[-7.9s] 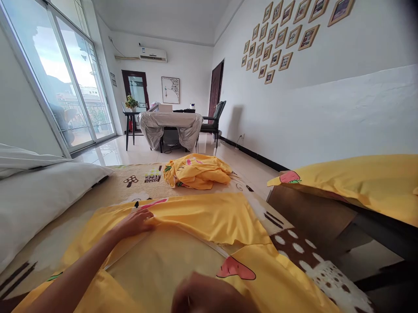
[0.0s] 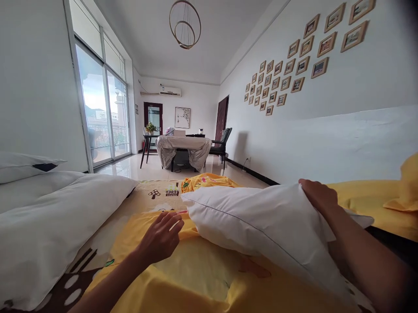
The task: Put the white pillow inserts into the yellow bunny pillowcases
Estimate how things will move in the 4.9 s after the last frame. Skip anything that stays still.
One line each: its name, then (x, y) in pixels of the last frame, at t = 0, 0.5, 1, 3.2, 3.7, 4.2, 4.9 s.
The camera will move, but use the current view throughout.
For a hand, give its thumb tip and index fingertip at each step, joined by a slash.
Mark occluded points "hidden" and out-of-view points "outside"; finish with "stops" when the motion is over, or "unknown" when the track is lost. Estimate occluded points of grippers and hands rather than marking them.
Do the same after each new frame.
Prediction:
yellow bunny pillowcase: (183, 270) (183, 270) (148, 235) (125, 228) stops
white pillow insert: (274, 230) (251, 233) (231, 236) (184, 208) (197, 209) (199, 220) (198, 221)
left hand: (176, 229)/(185, 227) (182, 201)/(184, 205) (164, 207)/(167, 213) (156, 212)/(152, 186) (187, 219)/(191, 214) unknown

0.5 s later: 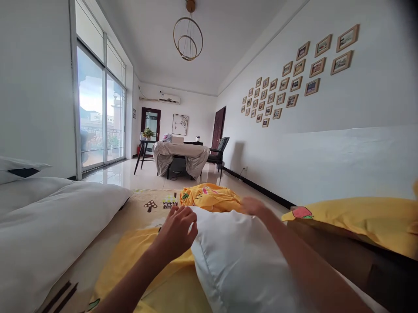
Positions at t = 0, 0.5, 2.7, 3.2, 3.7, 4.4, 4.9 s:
yellow bunny pillowcase: (153, 265) (145, 265) (119, 261) stops
white pillow insert: (268, 262) (243, 264) (198, 237) (214, 239) (212, 249) (210, 250) (222, 258)
left hand: (192, 225)/(194, 230) (167, 229)/(170, 236) (162, 242)/(154, 203) (200, 250)/(200, 239) unknown

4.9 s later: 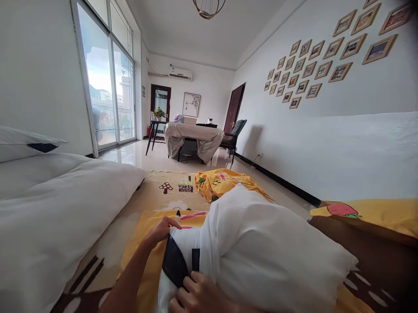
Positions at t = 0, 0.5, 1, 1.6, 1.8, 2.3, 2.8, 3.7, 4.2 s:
white pillow insert: (258, 256) (265, 248) (273, 242) (276, 243) (276, 244) (274, 245) (275, 246) stops
right hand: (170, 298)/(179, 307) (191, 236)/(193, 240) (206, 253)/(206, 266) (199, 266)/(202, 282) (188, 272)/(195, 289) (181, 277)/(195, 295) (183, 277)/(189, 292) (200, 266)/(205, 282) (209, 259)/(212, 276)

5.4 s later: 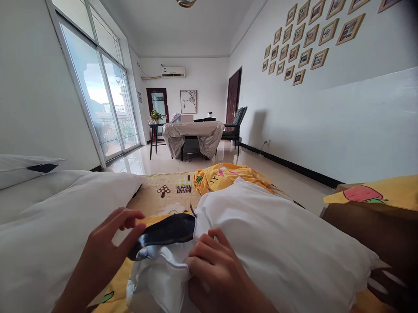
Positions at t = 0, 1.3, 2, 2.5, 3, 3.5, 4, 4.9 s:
yellow bunny pillowcase: (124, 278) (124, 278) (124, 278) (124, 278) (124, 278) (124, 278) (124, 278) (165, 308)
white pillow insert: (261, 252) (225, 241) (208, 245) (212, 251) outside outside outside outside
left hand: (144, 233)/(142, 223) (132, 205)/(127, 214) (117, 213)/(120, 217) (98, 218)/(103, 223) (173, 244)/(169, 256) (175, 265)/(174, 284) (182, 283)/(182, 220) (180, 292)/(182, 271)
right hand: (194, 266)/(194, 279) (214, 213)/(212, 206) (266, 208)/(272, 207) (287, 200)/(291, 204) (318, 194)/(324, 200) (170, 295)/(164, 226) (202, 249)/(195, 255) (229, 214)/(248, 228)

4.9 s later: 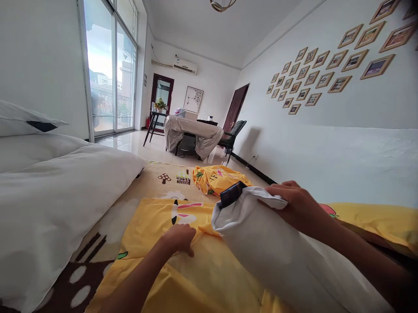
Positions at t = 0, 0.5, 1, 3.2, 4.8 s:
yellow bunny pillowcase: (189, 261) (197, 259) (198, 255) (162, 256) (169, 251)
white pillow insert: (291, 256) (296, 251) (301, 246) hidden hidden
left hand: (191, 256)/(191, 242) (185, 246)/(188, 241) (185, 230)/(191, 229) (200, 219)/(197, 224) (208, 237)/(214, 237)

